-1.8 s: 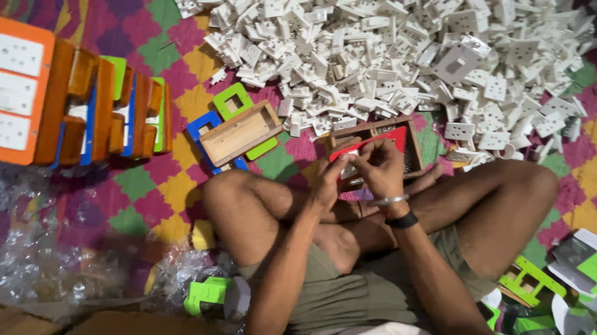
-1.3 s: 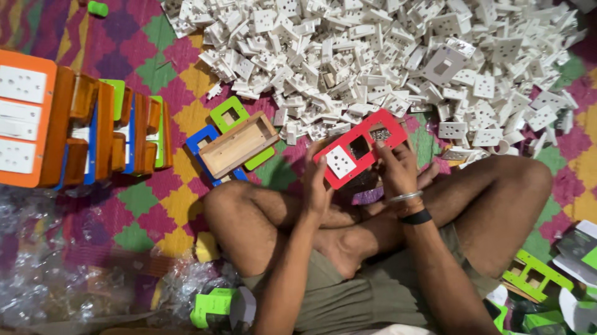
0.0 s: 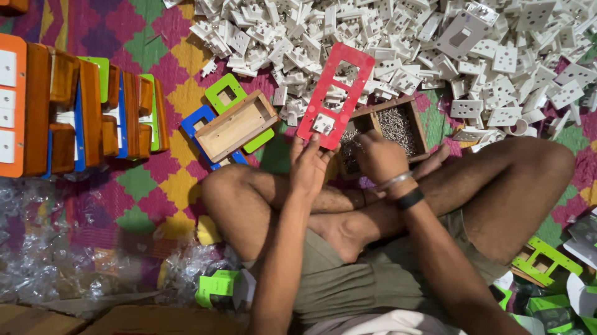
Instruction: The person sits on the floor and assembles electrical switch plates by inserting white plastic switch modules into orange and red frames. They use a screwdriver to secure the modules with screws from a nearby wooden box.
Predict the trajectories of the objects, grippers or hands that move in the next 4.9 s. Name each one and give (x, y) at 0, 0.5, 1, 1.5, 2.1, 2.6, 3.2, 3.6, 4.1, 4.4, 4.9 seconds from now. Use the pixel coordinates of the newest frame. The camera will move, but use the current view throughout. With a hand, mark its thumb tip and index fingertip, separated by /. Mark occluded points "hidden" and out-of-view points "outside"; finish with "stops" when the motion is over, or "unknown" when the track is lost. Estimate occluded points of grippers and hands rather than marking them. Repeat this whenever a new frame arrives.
red switch plate frame with socket: (336, 96) (340, 101) (344, 104) (346, 106) (353, 107) (350, 107) (341, 109) (340, 107) (342, 107) (340, 107) (332, 105)
left hand: (314, 136)/(312, 124) (321, 137)/(320, 126) (324, 139)/(323, 127) (325, 139)/(324, 128) (334, 142)/(330, 129) (331, 142)/(327, 130) (325, 145)/(321, 134) (325, 142)/(321, 132) (326, 142)/(322, 133) (325, 141)/(321, 132) (318, 140)/(314, 129)
right hand: (355, 152)/(357, 139) (350, 158)/(345, 155) (353, 162)/(352, 156) (354, 148)/(358, 145) (353, 137)/(352, 139) (350, 138)/(352, 136) (344, 155)/(344, 141) (353, 156)/(349, 137) (352, 153)/(345, 146) (362, 148)/(357, 137) (349, 157)/(347, 156)

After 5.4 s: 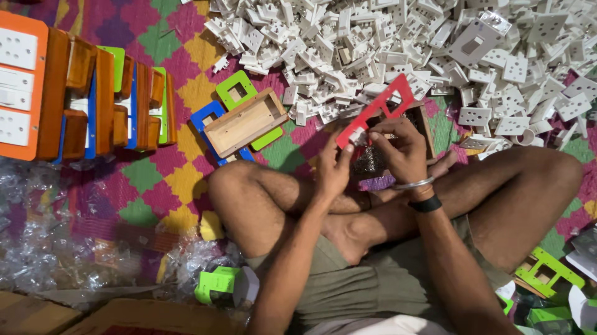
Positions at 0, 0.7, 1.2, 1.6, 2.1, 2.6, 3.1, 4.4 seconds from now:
red switch plate frame with socket: (375, 112) (380, 119) (381, 120) (384, 123) (385, 123) (388, 124) (379, 129) (336, 122)
left hand: (350, 145)/(343, 127) (356, 150)/(354, 132) (354, 151)/(355, 132) (360, 155)/(359, 135) (360, 157)/(361, 136) (361, 155)/(362, 137) (364, 169)/(350, 123) (340, 143)/(309, 109)
right hand: (375, 137)/(375, 132) (369, 139)/(371, 135) (366, 139)/(370, 138) (380, 127)/(384, 130) (376, 135)/(387, 134) (380, 133)/(390, 132) (390, 139)/(388, 129) (405, 94)/(411, 89)

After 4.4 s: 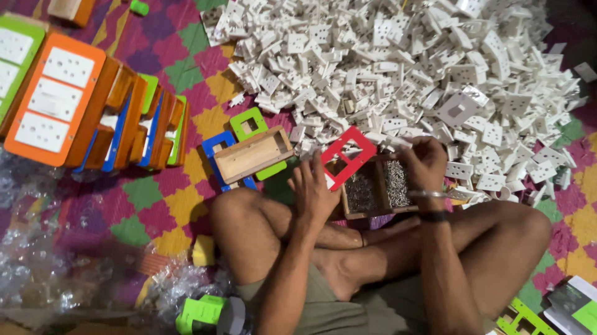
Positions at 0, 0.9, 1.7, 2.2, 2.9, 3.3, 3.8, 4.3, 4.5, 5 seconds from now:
red switch plate frame with socket: (340, 164) (368, 178) (364, 175) (362, 175) (361, 183) (363, 183) (368, 178) (366, 178) (361, 177) (353, 174)
white switch module: (400, 144) (359, 184) (353, 180) (352, 178) (356, 186) (357, 186) (358, 183) (357, 183) (354, 180) (347, 176)
white switch module: hidden hidden hidden hidden hidden (386, 131) (370, 179) (367, 177) (364, 175) (356, 171)
left hand: (341, 183)/(317, 149) (345, 194)/(351, 158) (341, 194)/(345, 157) (352, 194)/(342, 157) (352, 207)/(347, 166) (359, 205)/(347, 164) (354, 197)/(349, 159) (350, 201)/(350, 162) (355, 197)/(344, 159) (350, 192)/(336, 157)
right hand: (401, 147)/(406, 142) (363, 184)/(363, 170) (359, 179)/(361, 174) (353, 184)/(357, 176) (356, 99)/(365, 92) (390, 142)/(392, 129) (379, 186)/(380, 178) (370, 184)/(375, 179) (382, 182)/(386, 180) (395, 187)/(396, 184)

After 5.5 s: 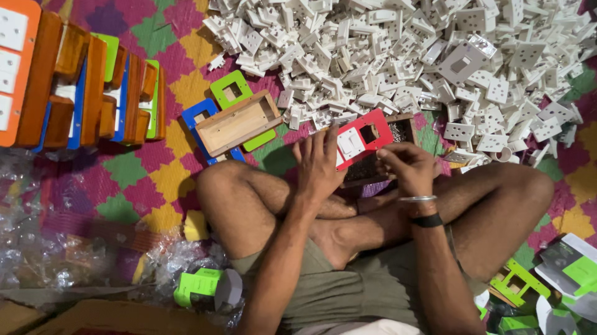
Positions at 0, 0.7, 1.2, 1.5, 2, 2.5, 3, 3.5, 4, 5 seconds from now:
left hand: (346, 164)/(333, 123) (345, 159)/(334, 124) (347, 168)/(349, 129) (347, 169)/(349, 131) (348, 165)/(347, 128) (348, 167)/(344, 128) (351, 162)/(335, 122) (350, 162)/(338, 125) (350, 160)/(342, 125) (336, 164)/(344, 130)
right hand: (384, 153)/(384, 151) (366, 151)/(372, 156) (367, 151)/(366, 152) (367, 152)/(365, 154) (368, 150)/(364, 150) (365, 151)/(363, 152) (384, 153)/(387, 151) (388, 154)/(389, 151) (384, 154)/(390, 159) (359, 156)/(364, 164)

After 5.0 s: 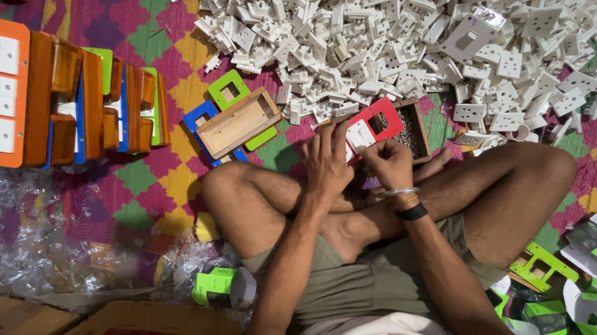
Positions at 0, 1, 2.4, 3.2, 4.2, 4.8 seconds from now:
red switch plate frame with socket: (362, 133) (359, 133) (360, 132) (351, 128) (371, 141) (373, 145)
white switch module: (355, 138) (351, 137) (352, 137) (343, 134) (366, 147) (368, 149)
white switch module: (365, 132) (361, 132) (361, 132) (353, 128) (376, 141) (379, 145)
left hand: (339, 158)/(344, 122) (344, 158)/(339, 125) (346, 158)/(341, 128) (348, 150)/(327, 113) (357, 170)/(356, 125) (361, 167)/(361, 129)
right hand: (362, 148)/(368, 155) (358, 148)/(357, 154) (359, 151)/(359, 155) (394, 127)/(399, 129) (386, 140)/(383, 135) (385, 136)/(388, 132)

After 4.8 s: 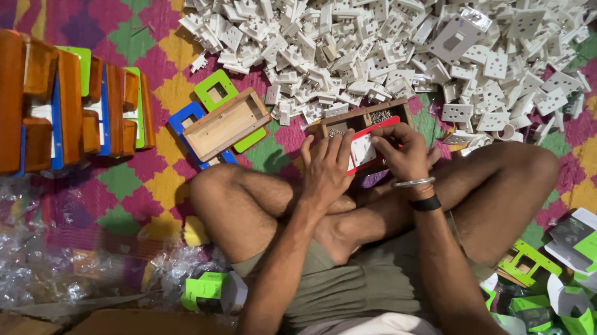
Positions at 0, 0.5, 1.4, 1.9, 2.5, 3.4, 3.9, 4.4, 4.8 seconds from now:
red switch plate frame with socket: (362, 147) (362, 147) (365, 157) (364, 153) (333, 128) (359, 143) (361, 147) stops
white switch module: (357, 152) (357, 150) (362, 158) (360, 155) (326, 132) (353, 149) (354, 152) stops
white switch module: (368, 147) (368, 146) (370, 155) (368, 152) (335, 126) (361, 140) (363, 144) stops
left hand: (350, 169)/(350, 131) (348, 173)/(350, 131) (350, 174)/(356, 133) (349, 176)/(353, 134) (335, 147)/(308, 115) (334, 165)/(344, 128) (336, 166)/(348, 129) (341, 170)/(350, 130) (345, 170)/(350, 131)
right hand: (373, 138)/(377, 134) (382, 130)/(388, 130) (373, 144)/(378, 140) (376, 145)/(381, 140) (396, 134)/(398, 127) (362, 149)/(362, 142) (364, 148)/(362, 144) (360, 146)/(362, 141) (360, 143)/(372, 133)

